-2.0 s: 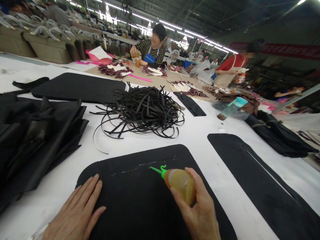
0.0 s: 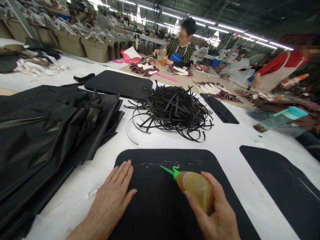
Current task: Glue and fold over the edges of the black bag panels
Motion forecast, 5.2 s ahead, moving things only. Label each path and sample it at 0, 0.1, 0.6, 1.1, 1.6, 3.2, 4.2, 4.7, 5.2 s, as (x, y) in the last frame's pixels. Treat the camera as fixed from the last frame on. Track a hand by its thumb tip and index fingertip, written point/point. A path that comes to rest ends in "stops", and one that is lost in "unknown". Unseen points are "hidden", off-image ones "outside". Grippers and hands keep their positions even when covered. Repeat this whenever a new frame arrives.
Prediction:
glue squeeze bottle with green nozzle: (195, 188) (205, 189) (168, 186) (189, 189) (199, 192) (208, 187) (238, 190) (236, 193) (234, 197)
right hand: (190, 190)/(201, 173) (200, 191)/(211, 176) (165, 189)/(174, 170) (183, 192)/(195, 176) (192, 193)/(205, 181) (204, 188)/(216, 178) (232, 188)/(248, 183) (234, 191)/(246, 186) (228, 194)/(241, 189)

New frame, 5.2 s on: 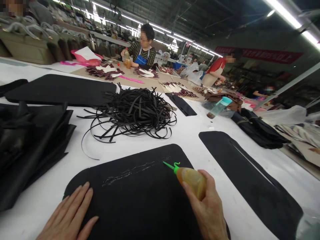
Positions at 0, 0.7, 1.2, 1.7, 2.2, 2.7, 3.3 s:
glue squeeze bottle with green nozzle: (191, 181) (158, 193) (148, 197) (135, 201) (151, 195) (137, 199) (136, 192)
left hand: (95, 222)/(91, 192) (97, 219)/(93, 191) (96, 216)/(93, 192) (94, 215)/(93, 192) stops
right hand: (186, 182)/(197, 171) (155, 196)/(166, 178) (143, 201)/(155, 180) (130, 206)/(142, 183) (145, 200)/(158, 179) (133, 203)/(145, 181) (132, 198)/(143, 177)

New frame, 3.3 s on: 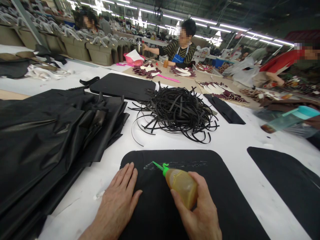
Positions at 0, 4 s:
glue squeeze bottle with green nozzle: (182, 185) (252, 199)
right hand: (178, 189)/(188, 174) (247, 198)/(262, 193)

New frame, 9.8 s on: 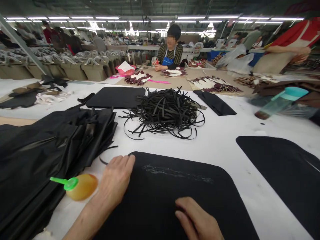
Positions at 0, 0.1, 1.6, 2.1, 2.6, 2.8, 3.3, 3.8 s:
thin black strip: (102, 160) (104, 175) (172, 176) (173, 174) (173, 177) (175, 176) stops
left hand: (125, 165)/(133, 161) (132, 175)/(141, 169) (142, 168)/(138, 174) (143, 167)/(140, 172) unknown
right hand: (178, 213)/(172, 204) (176, 208)/(171, 191) (214, 184)/(216, 194) (214, 182)/(215, 191) (214, 183)/(215, 193) (213, 183)/(215, 193) (212, 185)/(215, 191) (214, 186)/(217, 192)

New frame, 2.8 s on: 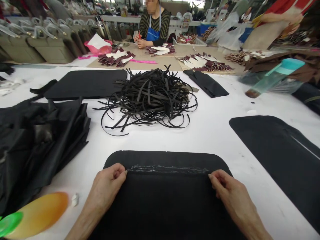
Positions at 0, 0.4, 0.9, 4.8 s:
left hand: (126, 172)/(124, 179) (124, 172)/(123, 180) (122, 174)/(122, 180) (164, 200)/(175, 185)
right hand: (209, 175)/(211, 184) (208, 177)/(211, 180) (209, 176)/(212, 179) (181, 188)/(173, 175)

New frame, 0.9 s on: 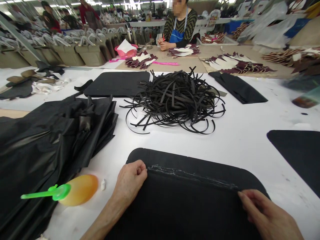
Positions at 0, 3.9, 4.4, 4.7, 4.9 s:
left hand: (143, 170)/(144, 176) (183, 206)/(197, 194) unknown
right hand: (239, 195)/(241, 198) (204, 200)/(195, 183) unknown

